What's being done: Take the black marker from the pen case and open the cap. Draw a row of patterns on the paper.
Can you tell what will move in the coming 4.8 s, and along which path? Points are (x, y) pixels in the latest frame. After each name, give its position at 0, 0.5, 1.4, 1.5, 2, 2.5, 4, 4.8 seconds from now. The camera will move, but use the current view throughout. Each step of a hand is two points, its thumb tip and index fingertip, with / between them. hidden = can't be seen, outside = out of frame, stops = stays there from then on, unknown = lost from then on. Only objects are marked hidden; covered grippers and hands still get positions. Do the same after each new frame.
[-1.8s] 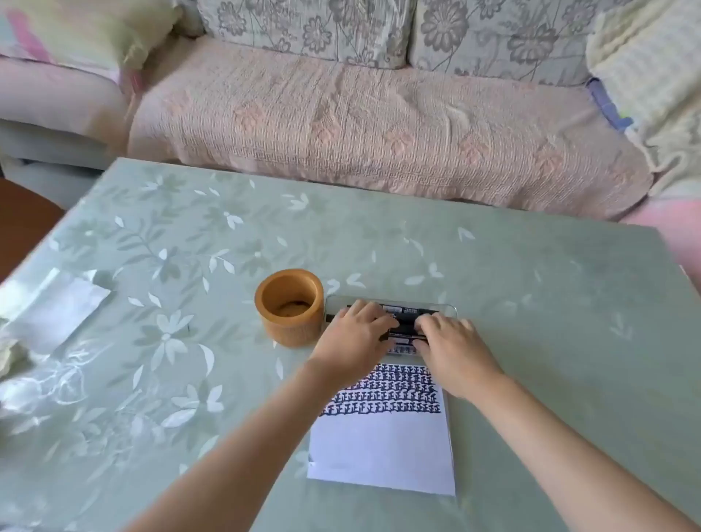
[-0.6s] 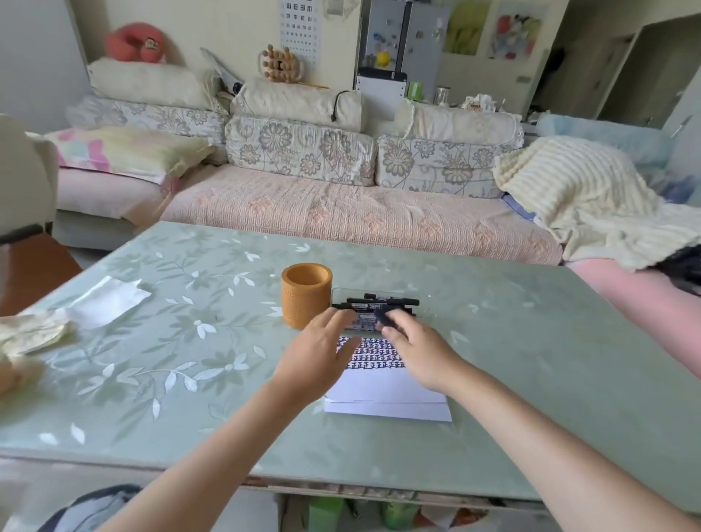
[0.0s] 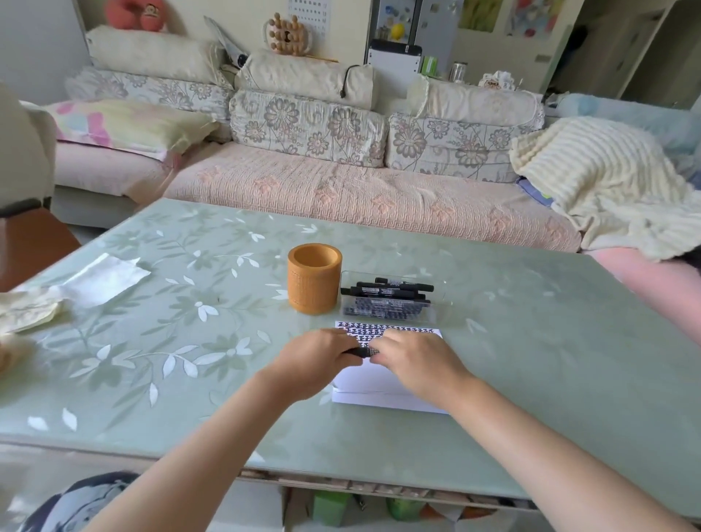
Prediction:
black marker: (367, 352) (393, 343) (380, 340) (382, 336) (380, 354) (374, 361) (381, 349) (363, 332)
black marker cap: (353, 352) (346, 339) (318, 342) (318, 342) (318, 342) (318, 342) (318, 342) (323, 330)
left hand: (358, 352)/(352, 356) (347, 337)/(343, 338) (335, 384)/(340, 379) (335, 388)/(341, 381) (334, 390)/(340, 379) (336, 387)/(339, 378) (336, 386)/(342, 377) (317, 337)/(320, 331)
right hand: (375, 353)/(386, 356) (395, 347)/(403, 361) (356, 337)/(356, 329) (360, 330)/(357, 329) (351, 356)/(363, 356) (348, 361)/(362, 362) (355, 348)/(357, 343) (365, 338)/(357, 324)

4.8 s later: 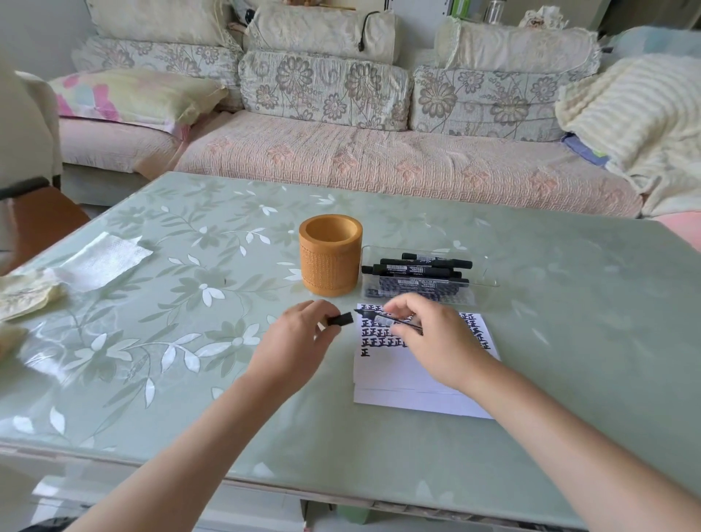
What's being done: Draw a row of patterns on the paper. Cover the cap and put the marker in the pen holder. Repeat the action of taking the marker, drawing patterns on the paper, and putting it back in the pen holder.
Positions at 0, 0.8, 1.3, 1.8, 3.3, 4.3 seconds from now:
black marker: (389, 320) (379, 330) (365, 316) (365, 221) (318, 227) (318, 227)
black marker: hidden hidden hidden hidden (384, 260) (411, 288)
left hand: (334, 325)/(337, 318) (345, 326)/(356, 324) (353, 310)/(354, 317) (359, 318)/(359, 303) (379, 343)/(371, 292) (394, 325)/(388, 312)
right hand: (391, 326)/(382, 310) (380, 340)/(376, 323) (369, 320)/(365, 327) (361, 220)/(358, 219) (384, 259)/(385, 253) (404, 285)/(402, 288)

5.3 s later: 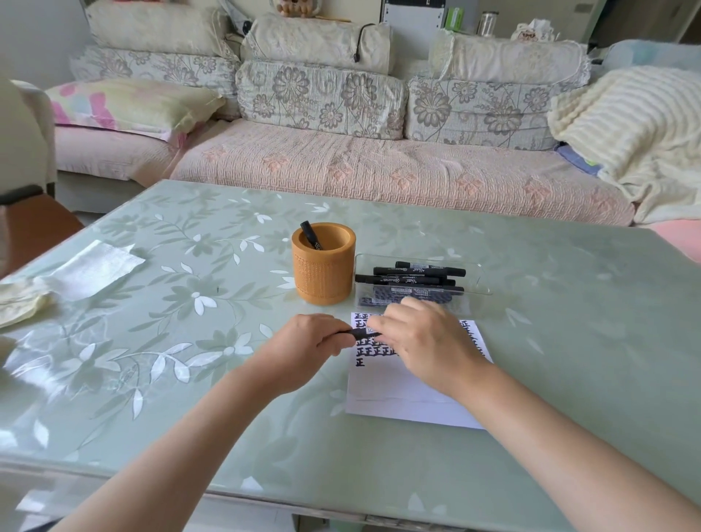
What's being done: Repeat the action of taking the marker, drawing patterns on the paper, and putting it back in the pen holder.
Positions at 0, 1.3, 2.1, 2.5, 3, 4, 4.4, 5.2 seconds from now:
black marker: (367, 333) (411, 329) (411, 354) (409, 359) (413, 359) (412, 322) (406, 323) (376, 328)
black marker cap: (346, 333) (325, 337) (325, 337) (325, 337) (325, 337) (329, 339) (326, 333) (345, 328)
left hand: (349, 334)/(345, 346) (359, 398)/(360, 376) (352, 394)/(359, 382) (352, 394)/(359, 381) (354, 394)/(359, 381) (333, 344)/(342, 333) (332, 332)/(333, 327) (349, 328)/(354, 325)
right hand: (379, 333)/(377, 327) (396, 331)/(375, 317) (374, 356)/(390, 361) (376, 359)/(392, 362) (377, 359)/(392, 363) (393, 321)/(374, 308) (397, 323)/(385, 322) (385, 332)/(372, 322)

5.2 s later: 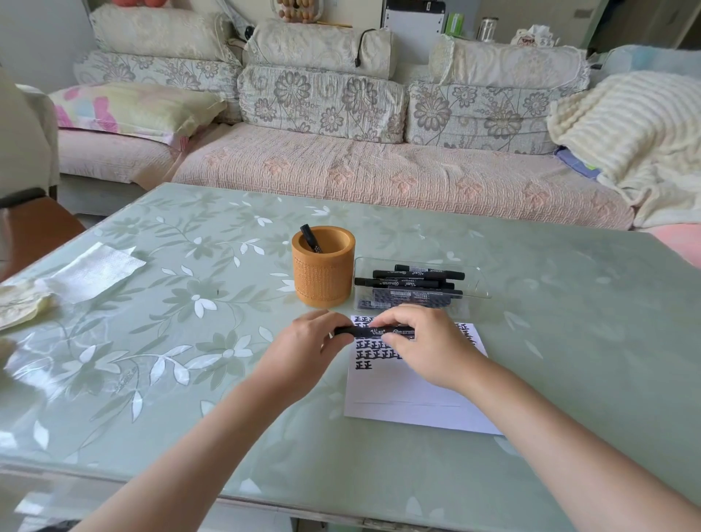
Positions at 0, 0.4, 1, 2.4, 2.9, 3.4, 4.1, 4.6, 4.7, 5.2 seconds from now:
black marker: (375, 331) (369, 337) (378, 294) (314, 246) stops
black marker: hidden hidden hidden (398, 271) (393, 316) (394, 327) (396, 337) (389, 343) (388, 347) (395, 334)
black marker cap: hidden hidden hidden hidden hidden hidden (382, 334) (375, 341) (373, 345) (331, 344)
left hand: (348, 331)/(353, 328) (348, 336)/(352, 341) (353, 345)/(347, 324) (365, 377)/(362, 323) (356, 340)/(357, 309) (366, 330)/(372, 325) (382, 333)/(391, 322) (378, 340)/(371, 350) (376, 348)/(371, 350) (342, 346)/(337, 338)
right hand: (384, 335)/(371, 325) (370, 341)/(367, 333) (388, 299)/(377, 289) (397, 272)/(391, 263) (419, 326)/(400, 315) (401, 334)/(397, 314) (387, 335)/(393, 354) (395, 352)/(394, 344) (387, 352)/(399, 364) (406, 341)/(388, 326)

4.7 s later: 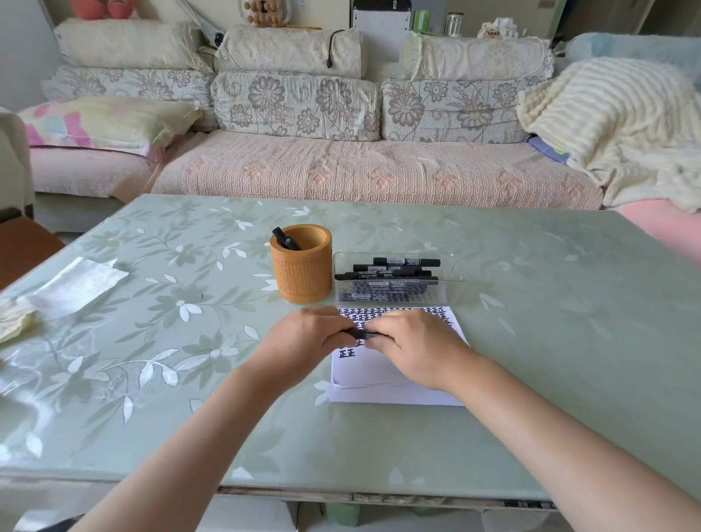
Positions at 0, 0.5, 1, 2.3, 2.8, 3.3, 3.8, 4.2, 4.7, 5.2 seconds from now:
black marker: (366, 333) (373, 321) (400, 325) (397, 347) (395, 349) (408, 333) (382, 325) (372, 315) (359, 322) (356, 330)
black marker cap: (352, 332) (314, 336) hidden hidden hidden hidden (314, 343) (317, 321) (325, 322) (332, 330)
left hand: (354, 334)/(350, 338) (324, 337)/(320, 330) (348, 361)/(348, 353) (351, 379)/(351, 374) (352, 378)/(351, 373) (352, 378)/(352, 370) (318, 340)/(320, 320) (321, 327)/(321, 320) (330, 325)/(333, 321) (337, 329)/(336, 333)
right hand: (365, 338)/(378, 348) (384, 327)/(365, 314) (367, 326)/(369, 323) (372, 353)/(385, 351) (370, 353)/(383, 353) (377, 339)/(386, 338) (388, 311)/(359, 303) (380, 319)/(369, 307) (372, 321)/(361, 313) (352, 333)/(349, 322)

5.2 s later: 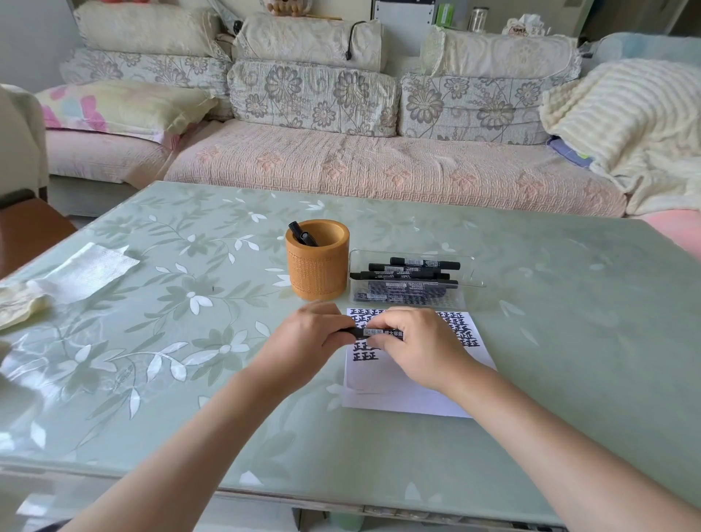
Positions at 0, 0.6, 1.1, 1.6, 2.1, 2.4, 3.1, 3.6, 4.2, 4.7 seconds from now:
black marker: (372, 332) (365, 299) (323, 209) (316, 237) (321, 227) (315, 234) stops
black marker: hidden hidden hidden hidden hidden hidden (370, 269) (386, 280) (384, 314) (377, 326)
left hand: (354, 331)/(351, 335) (336, 312)/(339, 299) (341, 329)/(352, 315) (348, 327)/(350, 314) (350, 326)/(351, 313) (351, 329)/(350, 309) (349, 331)/(351, 308) (351, 317)/(348, 283) (360, 318)/(360, 312) (372, 324)/(372, 328)
right hand: (369, 336)/(365, 324) (374, 304)/(364, 295) (323, 208)/(325, 205) (324, 238)/(329, 236) (316, 222)/(320, 218) (377, 239)/(363, 238) (359, 271)/(361, 263) (396, 291)/(395, 280) (410, 317)/(403, 305) (387, 327)/(394, 329)

